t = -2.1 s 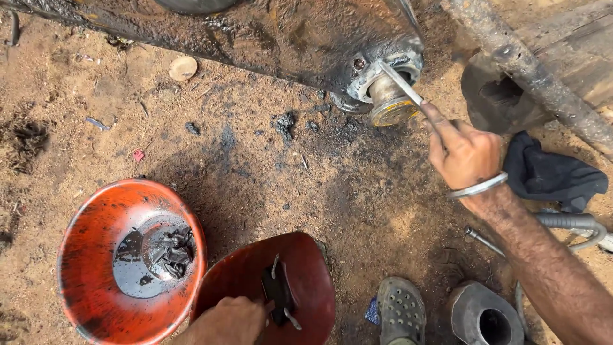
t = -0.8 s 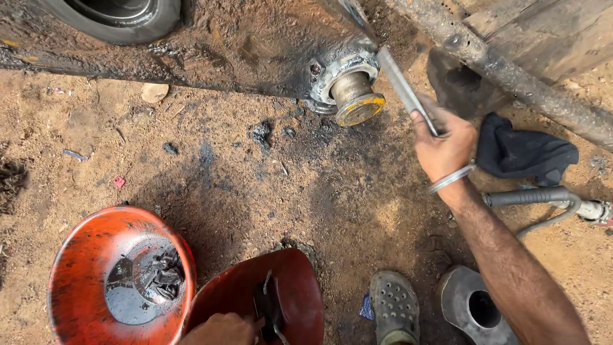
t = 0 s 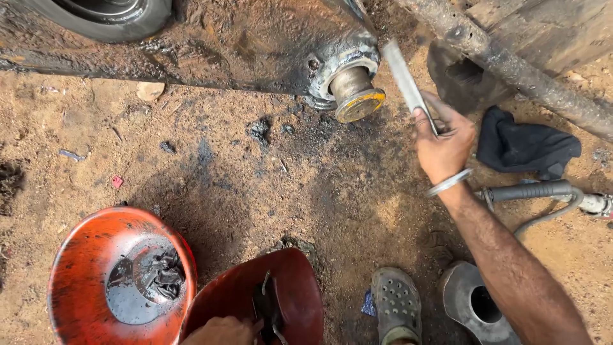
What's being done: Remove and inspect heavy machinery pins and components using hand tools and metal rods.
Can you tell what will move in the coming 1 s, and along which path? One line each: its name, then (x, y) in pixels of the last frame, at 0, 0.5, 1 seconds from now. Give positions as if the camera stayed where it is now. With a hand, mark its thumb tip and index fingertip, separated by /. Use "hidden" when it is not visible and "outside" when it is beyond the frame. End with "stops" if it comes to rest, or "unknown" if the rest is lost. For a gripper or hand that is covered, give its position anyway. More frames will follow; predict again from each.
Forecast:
flat metal bar: (410, 90) (420, 92) (423, 88)

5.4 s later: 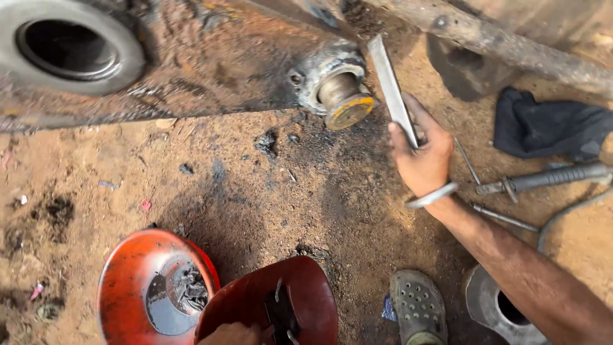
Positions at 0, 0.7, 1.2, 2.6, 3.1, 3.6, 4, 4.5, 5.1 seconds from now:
flat metal bar: (394, 94) (330, 99) (325, 100) (319, 130) (321, 124) (338, 152) (337, 125) (308, 121) (318, 116)
red handheld welding shield: hidden (260, 321) (275, 313) (269, 326) (270, 326) (268, 329) (268, 322) hidden hidden
right hand: (392, 128)/(409, 93) (374, 132)/(339, 110) (368, 135)/(328, 114) (353, 127)/(328, 120) (360, 136)/(331, 118) (344, 177)/(350, 161) (338, 148)/(334, 160) (314, 131)/(310, 146) (318, 128)/(311, 146)

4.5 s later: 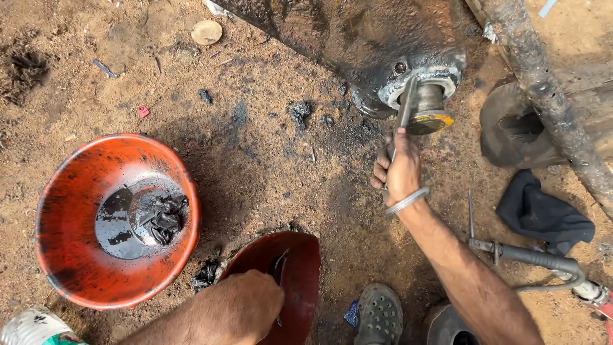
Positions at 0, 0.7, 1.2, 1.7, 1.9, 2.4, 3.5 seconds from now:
flat metal bar: (403, 120) (414, 120) (403, 126) (414, 119) (431, 122) (426, 126) (383, 134)
right hand: (407, 131)/(388, 142) (407, 131)/(387, 142) (411, 126)/(389, 138) (414, 124)/(393, 137) (422, 124)/(396, 137) (420, 131)/(395, 144) (385, 149)/(381, 153)

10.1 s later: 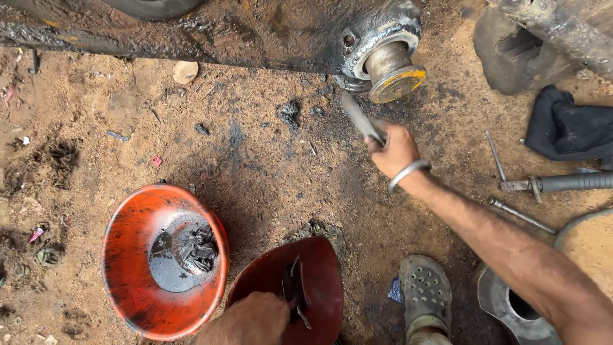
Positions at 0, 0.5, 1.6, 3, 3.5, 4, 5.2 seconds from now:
flat metal bar: (363, 122) (368, 117) (349, 123) (369, 71) (366, 67) (372, 64) (369, 92)
red handheld welding shield: hidden (291, 289) (281, 211) (257, 204) (260, 203) (255, 207) (258, 212)
right hand: (370, 147)/(368, 126) (372, 143)/(370, 122) (343, 146)/(350, 133) (366, 96)/(374, 86) (364, 101)/(369, 75) (369, 85)/(380, 69) (352, 96)/(368, 79)

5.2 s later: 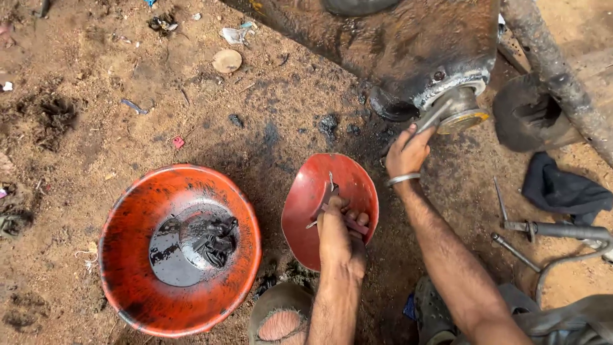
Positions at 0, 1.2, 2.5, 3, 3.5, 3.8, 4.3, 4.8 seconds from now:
flat metal bar: (424, 125) (408, 136) (420, 133) (421, 140) (420, 137) (418, 139) (422, 131) (423, 134)
red handheld welding shield: (329, 209) (331, 202) (338, 206) (340, 207) (337, 203) stops
right hand: (411, 124)/(424, 114) (399, 146)/(397, 154) (416, 153)/(416, 145) (417, 157)/(417, 152) (419, 161)/(418, 157) (416, 163)/(421, 155) (422, 148)/(423, 150) (422, 155)/(422, 152)

